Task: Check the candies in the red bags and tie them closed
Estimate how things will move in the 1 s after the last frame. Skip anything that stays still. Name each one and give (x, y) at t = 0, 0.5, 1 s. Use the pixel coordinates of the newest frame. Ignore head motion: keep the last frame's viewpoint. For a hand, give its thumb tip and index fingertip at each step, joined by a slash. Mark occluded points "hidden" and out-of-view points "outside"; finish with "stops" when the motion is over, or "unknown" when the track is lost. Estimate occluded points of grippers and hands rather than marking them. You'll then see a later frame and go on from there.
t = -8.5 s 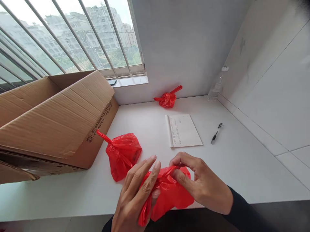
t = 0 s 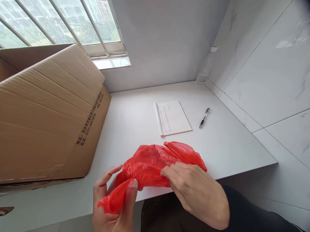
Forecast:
red plastic bag of small candies: (153, 168) (155, 176) (157, 174)
right hand: (178, 180)/(166, 183) (177, 176)/(169, 170) unknown

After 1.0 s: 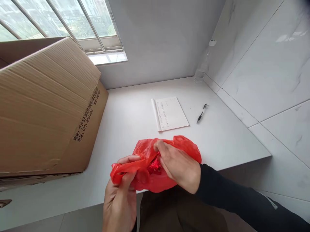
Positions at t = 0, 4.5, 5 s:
red plastic bag of small candies: (153, 166) (149, 166) (146, 166)
left hand: (131, 167)/(133, 160) (133, 178)/(123, 183) (132, 178)/(122, 181)

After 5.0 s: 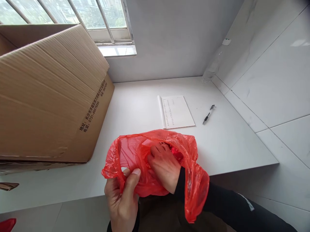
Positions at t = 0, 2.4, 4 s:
red plastic bag of small candies: (151, 162) (159, 162) (160, 162)
left hand: (139, 173)/(128, 175) (143, 171)/(135, 169) (143, 169)/(134, 168)
right hand: (154, 164)/(153, 164) (171, 159)/(165, 152) (175, 155)/(163, 150)

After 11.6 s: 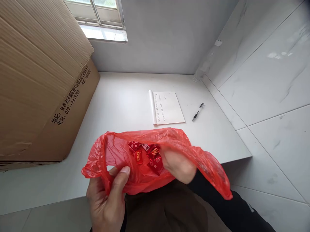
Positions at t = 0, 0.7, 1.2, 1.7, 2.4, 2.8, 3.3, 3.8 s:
red plastic bag of small candies: (145, 161) (151, 160) (197, 174) (185, 193) (162, 170) (165, 164) (156, 147) (155, 154)
left hand: (125, 166)/(116, 174) (107, 164)/(93, 139) (122, 114)/(150, 126) (180, 140)/(164, 171) (148, 157)/(164, 144) (143, 146)/(166, 129) (121, 162)/(128, 142) (150, 157)/(154, 140)
right hand: (166, 153)/(154, 149) (222, 159)/(215, 147) (253, 128)/(246, 114) (203, 138)/(182, 121) (165, 135)/(153, 132) (162, 134)/(160, 134) (184, 127)/(182, 129) (160, 153)/(156, 144)

